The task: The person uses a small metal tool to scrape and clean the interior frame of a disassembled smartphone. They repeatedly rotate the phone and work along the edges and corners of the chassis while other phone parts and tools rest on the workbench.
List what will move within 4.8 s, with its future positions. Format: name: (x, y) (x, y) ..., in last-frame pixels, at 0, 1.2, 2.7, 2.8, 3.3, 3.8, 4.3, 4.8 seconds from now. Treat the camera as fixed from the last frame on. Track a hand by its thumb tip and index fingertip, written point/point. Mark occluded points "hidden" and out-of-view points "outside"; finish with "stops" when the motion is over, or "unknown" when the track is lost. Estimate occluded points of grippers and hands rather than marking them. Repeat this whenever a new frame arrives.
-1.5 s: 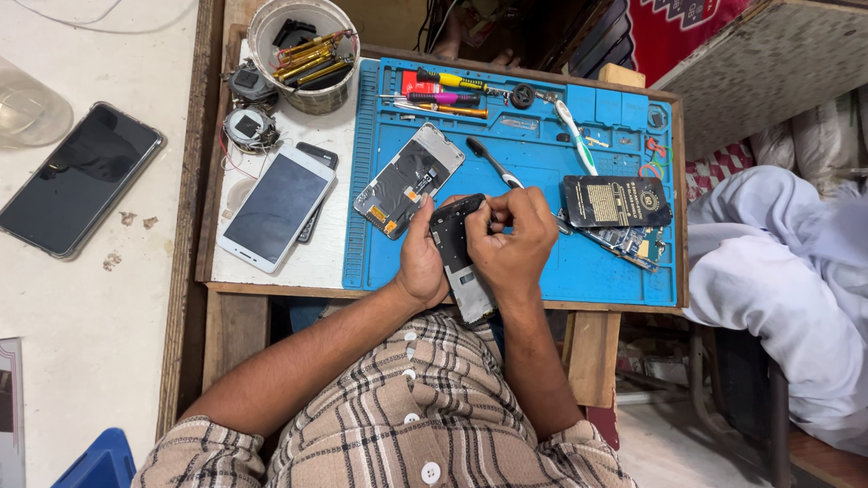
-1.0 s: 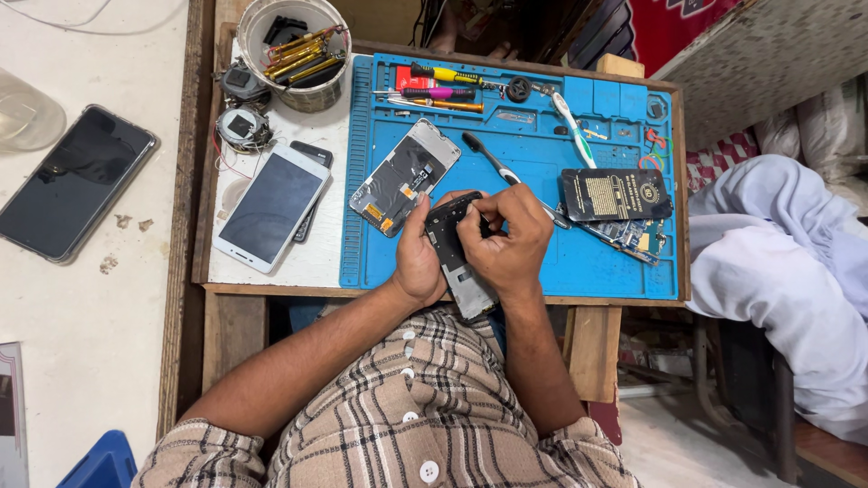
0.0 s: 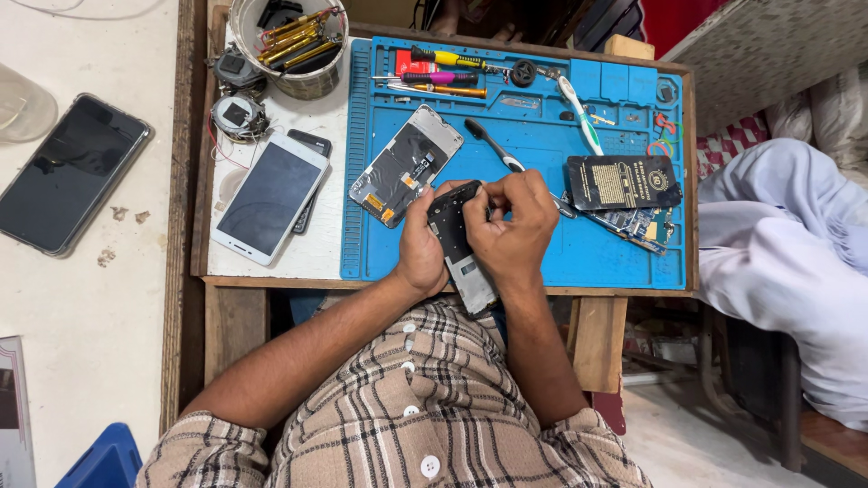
black and silver phone chassis: (461, 248) (459, 250) (465, 252) (467, 252) (472, 264) stops
small metal scraping tool: (486, 195) (475, 201) (491, 202) (492, 198) (526, 209) (498, 207) (499, 210) (497, 224)
left hand: (426, 187)/(475, 187) (426, 189)/(478, 188) (422, 189)/(483, 197) (421, 190)/(484, 196) (442, 189)/(495, 211) stops
right hand: (481, 191)/(488, 196) (471, 195)/(478, 198) (486, 195)/(495, 202) (491, 193)/(498, 199) (528, 210)/(529, 203) (503, 215)/(505, 206) (505, 217)/(507, 206) (503, 230)/(505, 221)

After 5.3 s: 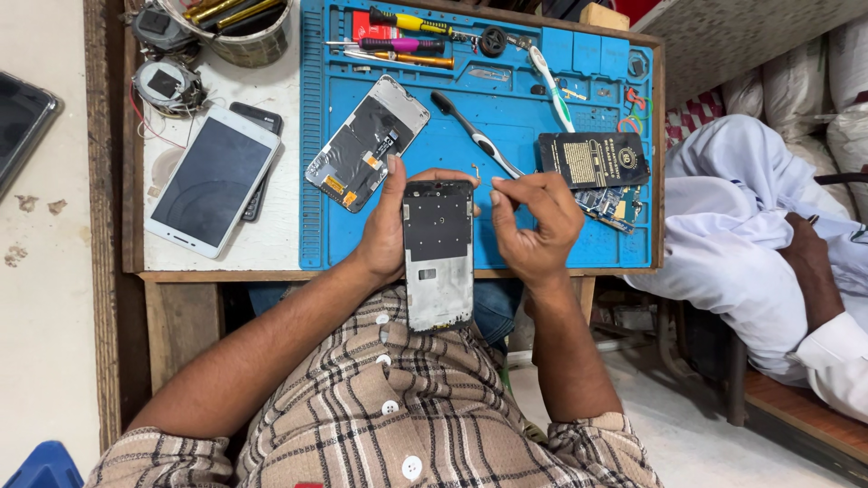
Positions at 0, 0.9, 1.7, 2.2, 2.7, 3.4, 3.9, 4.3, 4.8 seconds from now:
small metal scraping tool: (494, 186) (487, 197) (473, 187) stops
left hand: (389, 156)/(470, 184) (384, 163)/(471, 185) (398, 175)/(468, 179) (420, 204)/(471, 184) (406, 188)/(465, 183) (405, 178)/(466, 181) (408, 174)/(468, 185) (397, 166)/(464, 176) (409, 175)/(467, 177)
right hand: (496, 190)/(500, 182) (497, 207)/(491, 193) (479, 198)/(481, 188) (475, 202)/(481, 196) (475, 199)/(482, 198) (476, 203)/(483, 199) (474, 194)/(477, 190) stops

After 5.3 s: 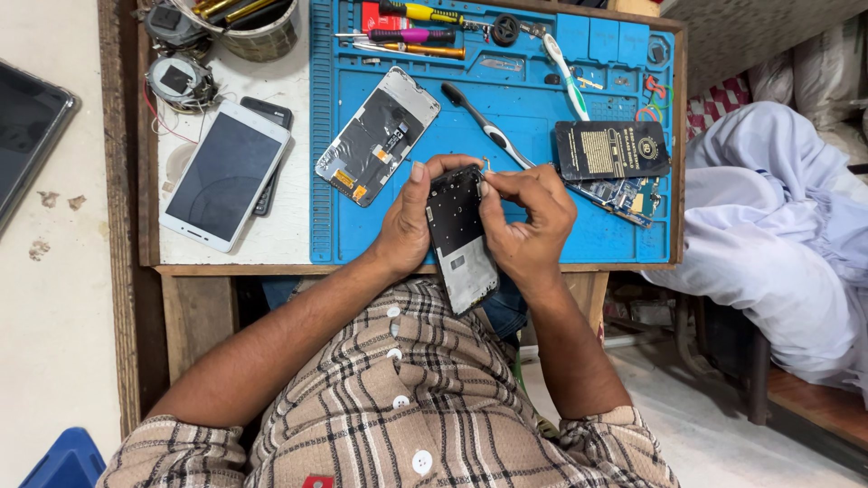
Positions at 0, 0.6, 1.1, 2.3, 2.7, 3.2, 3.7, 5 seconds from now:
black and silver phone chassis: (461, 239) (462, 240) (463, 239) (447, 238) (443, 236) (442, 235) (447, 233) (444, 243)
left hand: (414, 165)/(475, 170) (421, 176)/(477, 171) (424, 180)/(478, 172) (396, 153)/(454, 161) (395, 148)/(452, 159) (397, 146)/(455, 158) (403, 145)/(458, 158) (395, 146)/(468, 170)
right hand: (488, 186)/(491, 177) (484, 188)/(490, 180) (484, 187)/(491, 181) (504, 179)/(506, 167) (491, 193)/(490, 181) (487, 203)/(488, 192) (489, 199)/(480, 184) (502, 178)/(502, 169)

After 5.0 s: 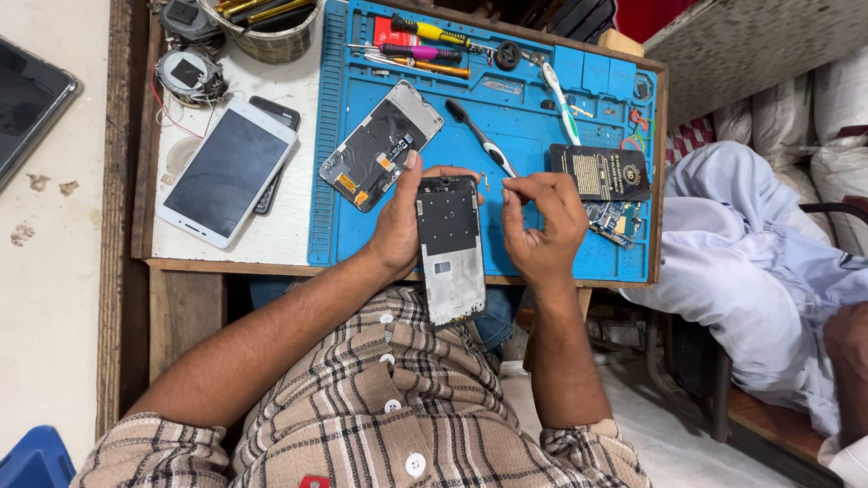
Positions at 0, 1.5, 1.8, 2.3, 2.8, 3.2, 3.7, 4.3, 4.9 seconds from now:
black and silver phone chassis: (450, 249) (449, 239) (446, 236) (443, 221) (437, 209) (428, 198) stops
small metal scraping tool: (505, 188) (470, 203) (469, 201) (470, 215) (472, 251) (486, 245) (483, 234) (492, 232) (494, 225)
left hand: (408, 153)/(475, 180) (418, 160)/(463, 170) (414, 168)/(459, 166) (404, 154)/(453, 146) (387, 155)/(439, 142) (366, 142)/(422, 130) (381, 154)/(437, 135) (373, 151)/(434, 133) (371, 147)/(427, 130)
right hand: (508, 189)/(509, 180) (477, 213)/(477, 201) (476, 211)/(477, 202) (472, 223)/(473, 211) (479, 260)/(479, 250) (490, 250)/(492, 241) (489, 247)/(488, 233) (499, 239)/(493, 230) (500, 233)/(498, 221)

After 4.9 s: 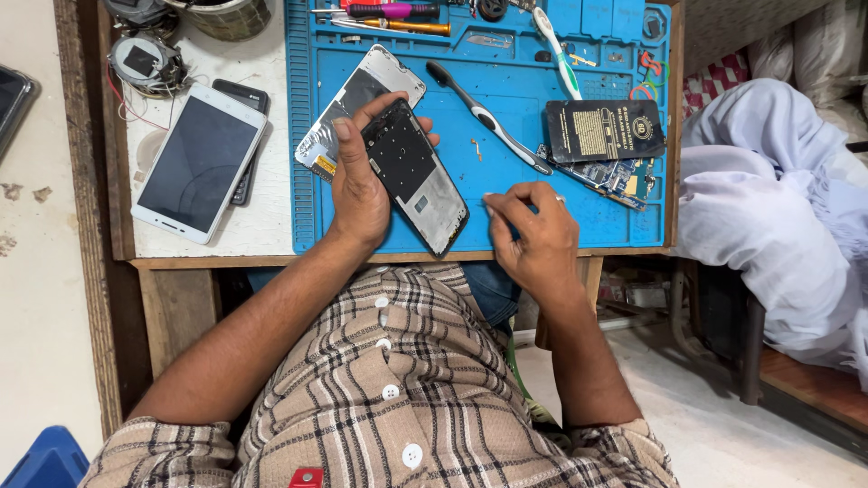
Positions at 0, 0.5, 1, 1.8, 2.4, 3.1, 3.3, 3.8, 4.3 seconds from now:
small metal scraping tool: (486, 202) (441, 155) (469, 203) (457, 173) (454, 175) (431, 144) (424, 134) (418, 126) hidden
left hand: (339, 127)/(406, 101) (342, 127)/(408, 102) (345, 125)/(407, 102) (343, 124)/(406, 100) (342, 124)/(403, 101) (338, 102)/(396, 89) (346, 111)/(401, 96) (350, 115)/(406, 96) (354, 120)/(412, 101)
right hand: (493, 210)/(490, 198) (450, 162)/(449, 154) (474, 206)/(474, 196) (464, 177)/(462, 169) (464, 181)/(460, 171) (446, 169)/(444, 151) (439, 149)/(436, 136) (429, 135)/(425, 123) (468, 221)/(470, 210)

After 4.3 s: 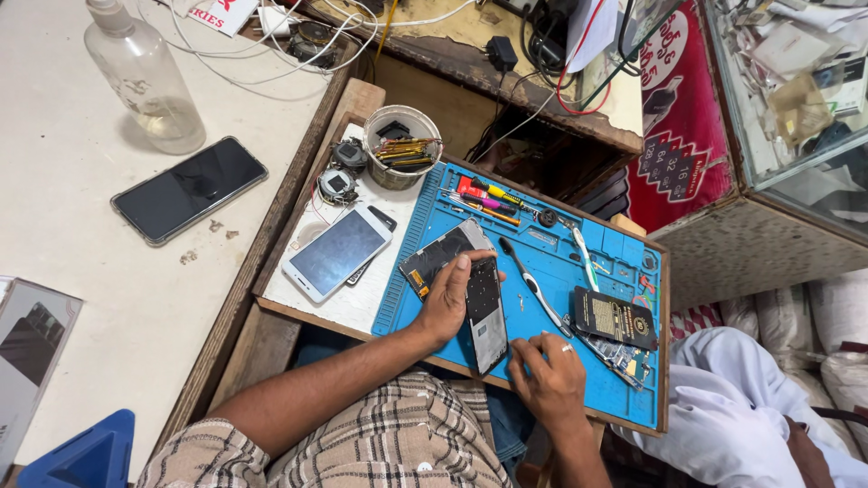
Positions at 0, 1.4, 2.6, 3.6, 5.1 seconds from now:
black and silver phone chassis: (486, 314) (492, 307) (498, 318) (514, 322) (508, 334)
left hand: (463, 258)/(495, 258) (462, 282)/(492, 262) (476, 309)/(509, 279) (516, 352)/(524, 279) (503, 377)/(526, 314)
right hand: (513, 352)/(518, 343) (521, 350)/(523, 344) (521, 356)/(524, 358) (522, 350)/(526, 347) (517, 377)/(522, 378)

